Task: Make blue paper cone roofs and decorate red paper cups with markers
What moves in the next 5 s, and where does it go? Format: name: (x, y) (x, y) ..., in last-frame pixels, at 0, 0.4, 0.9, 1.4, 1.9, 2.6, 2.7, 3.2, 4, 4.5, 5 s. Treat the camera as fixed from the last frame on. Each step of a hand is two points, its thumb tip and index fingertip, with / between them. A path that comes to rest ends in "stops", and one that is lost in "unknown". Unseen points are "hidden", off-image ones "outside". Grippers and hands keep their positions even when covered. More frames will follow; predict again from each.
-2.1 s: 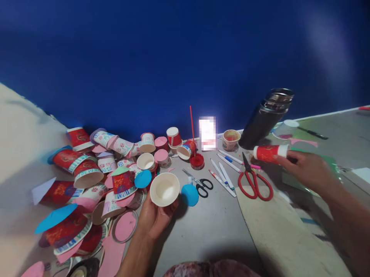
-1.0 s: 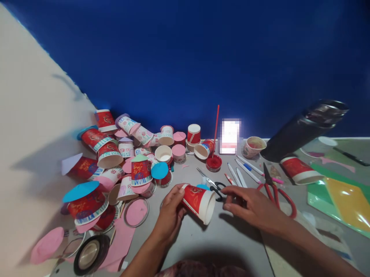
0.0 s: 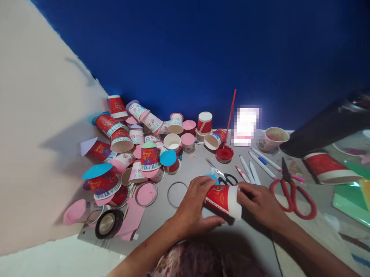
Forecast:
red paper cup: (223, 200) (221, 202) (214, 207) (220, 233) (218, 240) (221, 224) (219, 219) (219, 199) (225, 198) (221, 199) (227, 205)
blue paper circle: (212, 178) (212, 178) (212, 178) (212, 178) (203, 185) (193, 175) stops
black-handled scissors: (221, 175) (221, 175) (221, 175) (222, 177) (222, 174) (222, 170) (225, 165) (229, 168) stops
left hand: (225, 223)/(217, 181) (222, 216)/(215, 182) (208, 191)/(210, 184) (225, 223)/(223, 206) (229, 236)/(226, 210) (226, 217)/(222, 194) (224, 211)/(219, 190) (212, 180)/(220, 180) (217, 185)/(231, 188) (217, 188)/(231, 192) (223, 197)/(231, 195)
right hand: (233, 190)/(235, 201) (231, 193)/(231, 201) (230, 205)/(222, 198) (221, 192)/(220, 175) (210, 182)/(205, 172) (227, 180)/(226, 177) (230, 176)/(229, 175) (231, 179)/(234, 182) (244, 171)/(244, 177) (249, 168)/(249, 173) (277, 156)/(273, 162)

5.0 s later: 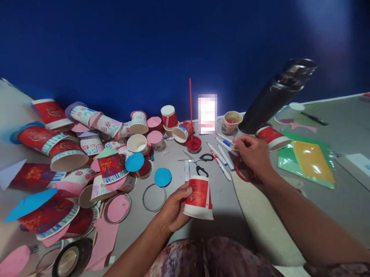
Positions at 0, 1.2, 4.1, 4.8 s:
red paper cup: (198, 197) (200, 203) (193, 191) (190, 190)
white marker with blue end: (226, 157) (222, 149) hidden (237, 174)
left hand: (193, 191)/(202, 186) (203, 206)/(206, 188) (184, 180)/(200, 180) (183, 182)/(197, 175)
right hand: (234, 139)/(233, 145) (219, 156)/(221, 158) unknown

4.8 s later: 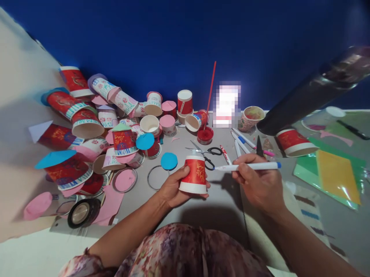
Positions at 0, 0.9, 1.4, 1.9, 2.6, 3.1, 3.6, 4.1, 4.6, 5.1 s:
white marker with blue end: (249, 167) (236, 193) (236, 196) (236, 192) (235, 197) (233, 199) (233, 195) (237, 197) (233, 200) (232, 200)
left hand: (189, 166)/(203, 163) (191, 167)/(202, 166) (191, 168)/(204, 167) (191, 169)/(202, 166) stops
right hand: (236, 162)/(234, 165) (219, 193)/(219, 191) (219, 195)/(218, 196) (220, 191)/(219, 192) (219, 195)/(218, 197) (217, 201)/(216, 200) (218, 194)/(217, 194) (219, 195)/(217, 194) stops

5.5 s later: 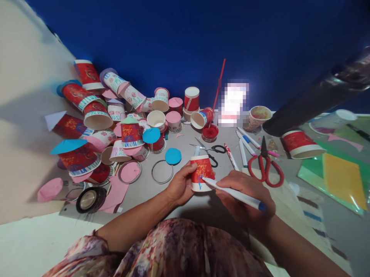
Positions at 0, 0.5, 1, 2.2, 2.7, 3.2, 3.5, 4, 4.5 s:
white marker with blue end: (235, 193) (235, 190) (243, 188) (247, 186) (247, 185) (246, 187) (246, 189) (244, 187) (239, 190)
right hand: (221, 189)/(217, 188) (221, 187)/(218, 187) (226, 182)/(225, 182) (228, 178)/(228, 184) (229, 178)/(229, 184) (229, 181)/(230, 189) (230, 184)/(231, 195) (226, 180)/(226, 184) (223, 185)/(221, 188)

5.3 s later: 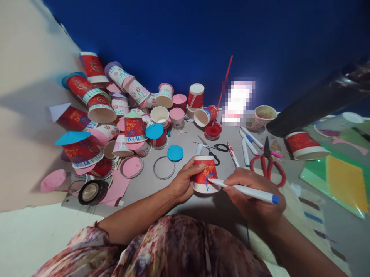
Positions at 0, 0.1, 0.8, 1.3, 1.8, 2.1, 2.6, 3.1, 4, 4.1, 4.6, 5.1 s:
white marker with blue end: (244, 190) (242, 189) (242, 193) (254, 182) (248, 183) (248, 183) (251, 181) (249, 184) (249, 184) (248, 185) (247, 189) (243, 192)
right hand: (226, 185)/(225, 188) (227, 184)/(225, 187) (226, 189)/(225, 197) (236, 176)/(235, 178) (232, 178)/(231, 181) (233, 177)/(232, 183) (235, 176)/(234, 182) (235, 179)/(233, 187) (234, 179)/(232, 185) (233, 180)/(232, 189) (230, 185)/(230, 192) (226, 187)/(226, 194)

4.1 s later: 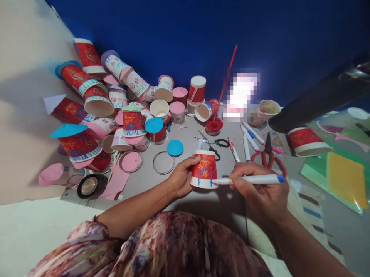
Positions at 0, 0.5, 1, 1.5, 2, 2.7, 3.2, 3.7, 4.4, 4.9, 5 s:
white marker with blue end: (249, 180) (249, 184) (245, 187) (243, 190) (248, 190) (250, 187) (257, 173) (259, 168) (254, 181) (245, 185) (246, 187)
left hand: (201, 158)/(211, 158) (202, 158)/(210, 158) (207, 159)/(211, 159) (209, 161)/(211, 159) (206, 161)/(211, 162) (204, 161)/(212, 162) (201, 155)/(208, 157) (205, 156)/(213, 158) (206, 156)/(211, 159) (208, 161)/(214, 161) (208, 161)/(215, 161)
right hand: (234, 175)/(233, 183) (231, 180)/(230, 187) (227, 182)/(227, 189) (225, 185)/(225, 192) (231, 184)/(230, 191) (233, 182)/(232, 189) (248, 167)/(242, 170) (255, 160)/(257, 176) (237, 175)/(235, 178) (229, 179)/(228, 185) (229, 181)/(228, 188)

